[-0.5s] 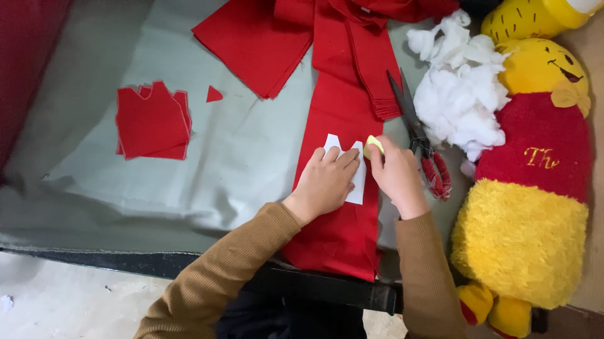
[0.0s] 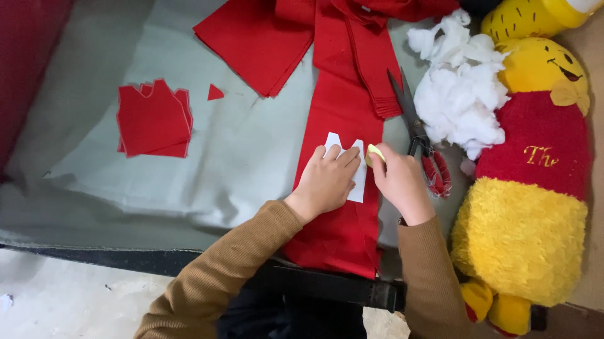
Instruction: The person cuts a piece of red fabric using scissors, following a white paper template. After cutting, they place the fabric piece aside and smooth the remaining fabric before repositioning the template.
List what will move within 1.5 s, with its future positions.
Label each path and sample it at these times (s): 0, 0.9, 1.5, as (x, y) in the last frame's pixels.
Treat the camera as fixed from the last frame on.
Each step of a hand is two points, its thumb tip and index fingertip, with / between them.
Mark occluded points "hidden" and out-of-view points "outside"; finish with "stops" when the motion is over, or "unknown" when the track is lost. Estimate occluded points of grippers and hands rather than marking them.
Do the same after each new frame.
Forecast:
yellow tailor's chalk: (374, 153) (374, 173) (371, 189)
right hand: (374, 154)/(376, 157) (374, 170)/(374, 172) (370, 185)/(372, 194)

